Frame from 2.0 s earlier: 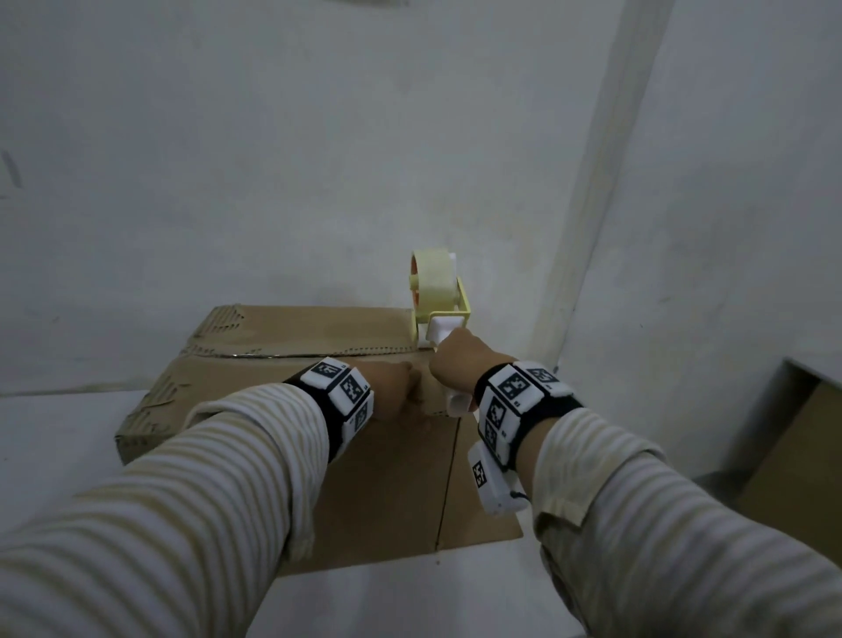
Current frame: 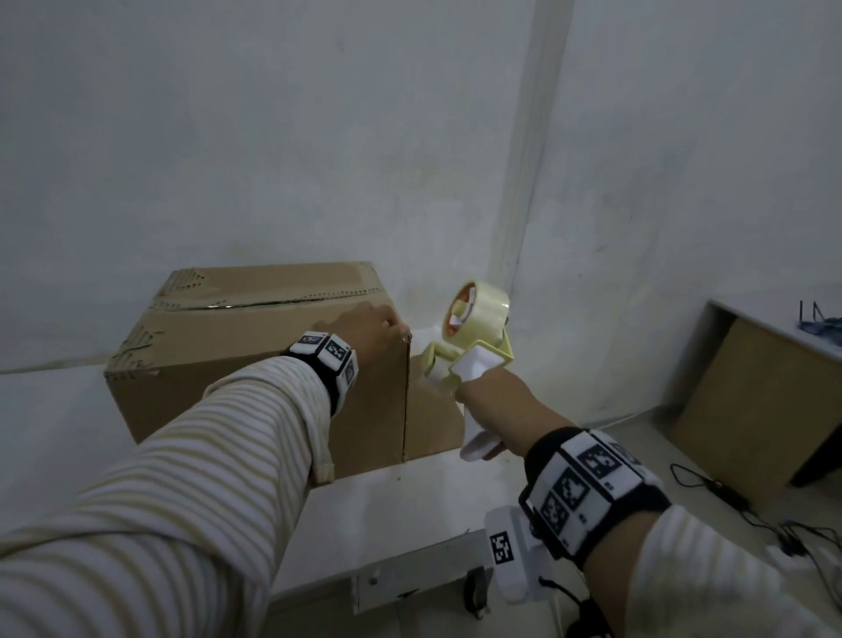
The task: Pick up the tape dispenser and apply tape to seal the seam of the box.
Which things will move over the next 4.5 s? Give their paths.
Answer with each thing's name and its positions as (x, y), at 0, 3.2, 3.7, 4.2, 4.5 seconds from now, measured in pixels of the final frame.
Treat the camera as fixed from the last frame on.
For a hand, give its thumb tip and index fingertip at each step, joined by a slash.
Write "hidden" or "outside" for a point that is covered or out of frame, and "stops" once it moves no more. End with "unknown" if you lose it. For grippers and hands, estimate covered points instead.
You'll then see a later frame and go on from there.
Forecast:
yellow tape dispenser with white handle: (471, 345) hidden (90, 244) (58, 281) (65, 291)
left hand: (405, 323)/(397, 328) (154, 269)/(175, 276) (156, 284)/(170, 280) (142, 301)/(162, 303) (141, 319)/(160, 308)

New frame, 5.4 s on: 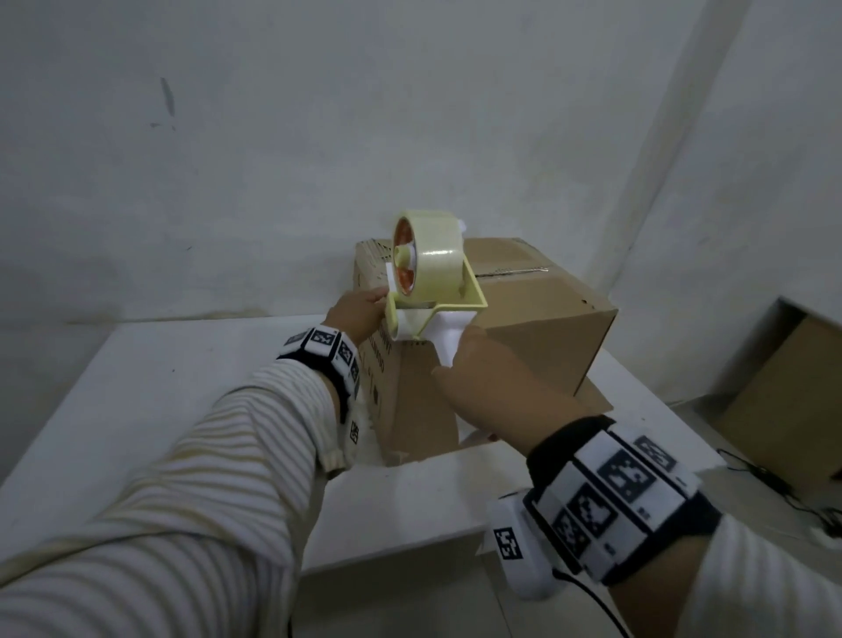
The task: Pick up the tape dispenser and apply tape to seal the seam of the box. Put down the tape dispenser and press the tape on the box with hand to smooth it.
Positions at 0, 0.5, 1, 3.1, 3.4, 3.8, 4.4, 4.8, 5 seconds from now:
yellow tape dispenser with white handle: (432, 295) (436, 316) (449, 337) (255, 365) (240, 351) (231, 349) stops
left hand: (397, 297)/(398, 296) (373, 305)/(376, 292) (402, 323)/(384, 303) (203, 392)/(191, 374) (237, 383)/(226, 387) (339, 305)/(338, 300) (398, 292)/(385, 272) (397, 297)/(401, 298) (393, 288)/(392, 291)
right hand: (441, 370)/(452, 351) (451, 406)/(463, 385) (454, 428)/(463, 434) (241, 376)/(254, 352) (250, 351)/(258, 335) (337, 270)/(331, 253) (406, 310)/(400, 313) stops

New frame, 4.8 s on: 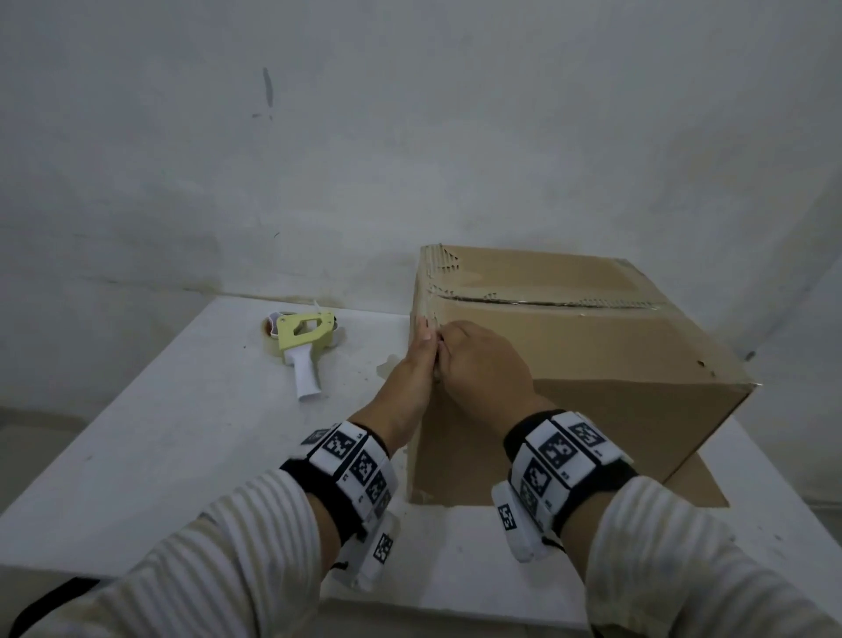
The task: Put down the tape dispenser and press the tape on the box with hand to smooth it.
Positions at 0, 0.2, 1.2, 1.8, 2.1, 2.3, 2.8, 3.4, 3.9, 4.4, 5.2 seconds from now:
left hand: (432, 323)/(445, 322) (433, 310)/(438, 310) (434, 304)/(437, 282) (435, 254)/(420, 249) (433, 245)/(409, 240) (436, 242)/(422, 233) (445, 287)/(466, 279) (530, 321)/(506, 315) (680, 350)/(646, 334) (725, 385)/(689, 353) (725, 376)/(698, 341)
right hand: (439, 344)/(439, 344) (440, 339)/(439, 339) (450, 237)/(457, 254) (457, 285)/(453, 277) (457, 298)/(439, 279) (464, 307)/(435, 276) (553, 325)/(523, 300) (628, 336)/(617, 318) (705, 338)/(683, 334) (707, 364)/(690, 335) (708, 352)/(694, 349)

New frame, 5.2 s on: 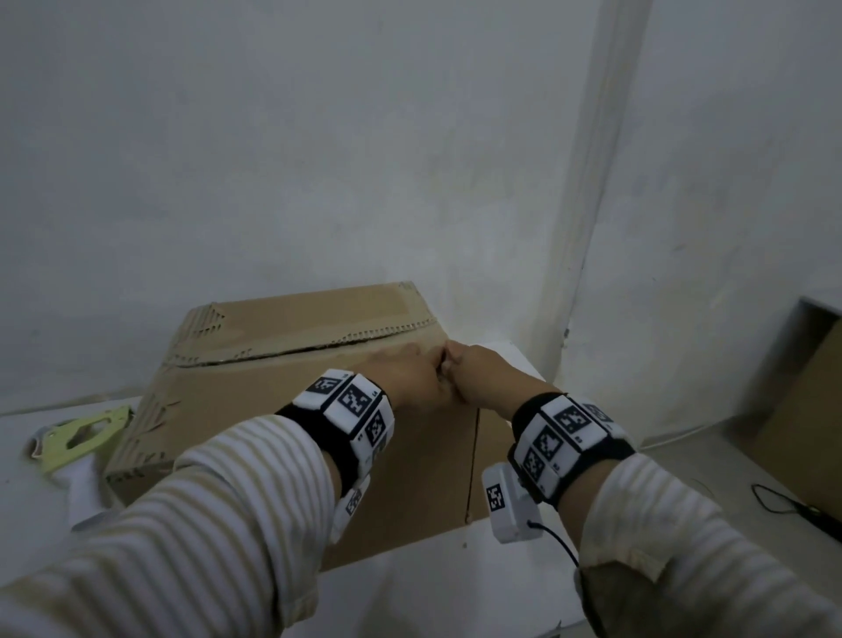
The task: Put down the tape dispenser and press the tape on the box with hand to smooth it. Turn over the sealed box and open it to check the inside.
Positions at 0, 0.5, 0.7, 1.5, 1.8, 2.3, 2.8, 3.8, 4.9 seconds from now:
brown cardboard box: (303, 408) (303, 408) (303, 408) (303, 408) (303, 408) (303, 408) (328, 420) (324, 403) (349, 374)
left hand: (457, 383)/(446, 351) (475, 376)/(441, 334) (461, 357)/(431, 333) (490, 398)/(445, 331) (471, 412)/(436, 352) (314, 381)/(314, 358) (133, 437)/(136, 415) (151, 332)/(95, 285) (211, 372)/(187, 344)
right hand: (447, 362)/(446, 359) (433, 357)/(429, 351) (428, 341)/(424, 329) (428, 319)/(427, 319) (446, 341)/(449, 321) (423, 365)/(431, 377) (429, 374)/(453, 362) (398, 330)/(432, 282) (368, 360)/(389, 337)

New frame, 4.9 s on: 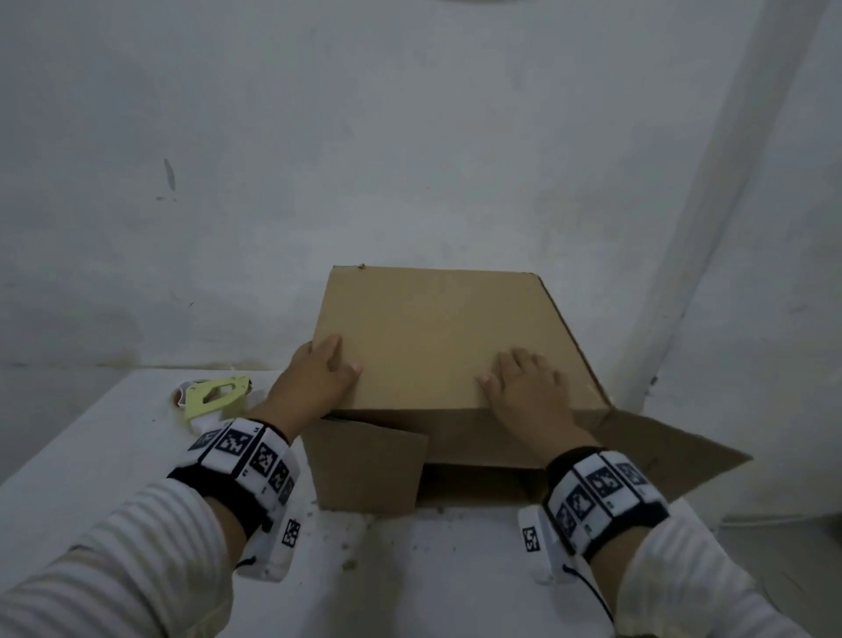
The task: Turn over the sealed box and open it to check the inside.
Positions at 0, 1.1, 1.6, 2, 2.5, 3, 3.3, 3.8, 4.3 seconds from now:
brown cardboard box: (447, 381) (456, 397) (462, 401) (464, 393) (462, 393) (450, 398) (454, 401) (447, 403) (439, 392)
left hand: (356, 358)/(334, 331) (350, 427)/(329, 414) (276, 442)/(272, 441) (263, 392)/(260, 369) (365, 380)/(346, 356) (352, 376)/(331, 353) (348, 374)/(334, 355) (322, 378)/(326, 370) (345, 373)/(324, 332)
right hand: (485, 371)/(500, 353) (388, 385)/(401, 359) (403, 387)/(416, 358) (404, 392)/(415, 362) (439, 419)/(437, 369) (446, 471)/(477, 457) (492, 457)/(487, 465) (540, 349)/(516, 355) (452, 368)/(454, 343)

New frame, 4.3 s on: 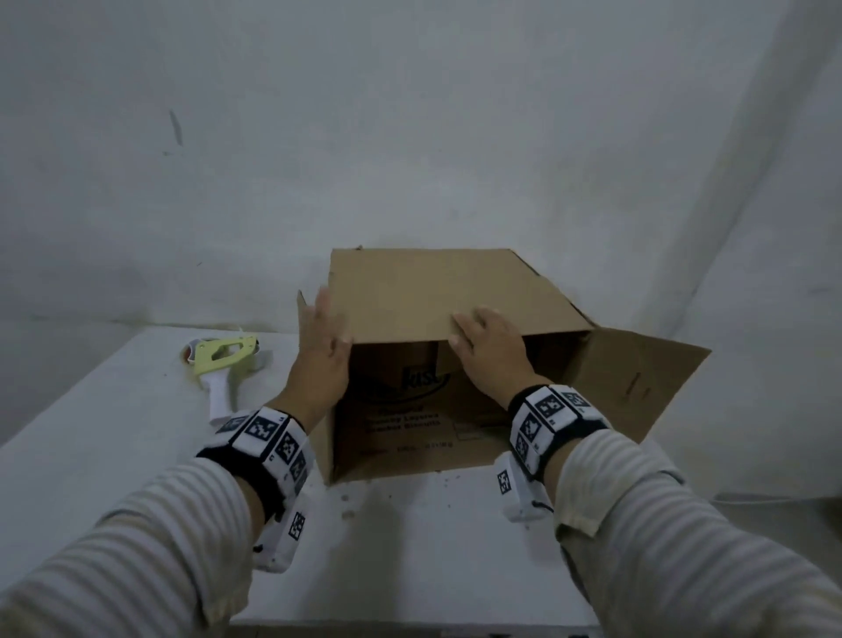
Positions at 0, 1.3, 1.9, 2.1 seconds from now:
brown cardboard box: (441, 355) (453, 349) (467, 363) (466, 375)
left hand: (348, 331)/(328, 291) (325, 369)/(341, 316) (330, 302)/(343, 257) (336, 267)/(345, 218)
right hand: (454, 332)/(457, 308) (576, 353)/(588, 320) (602, 324)/(603, 327) (613, 312)/(606, 316)

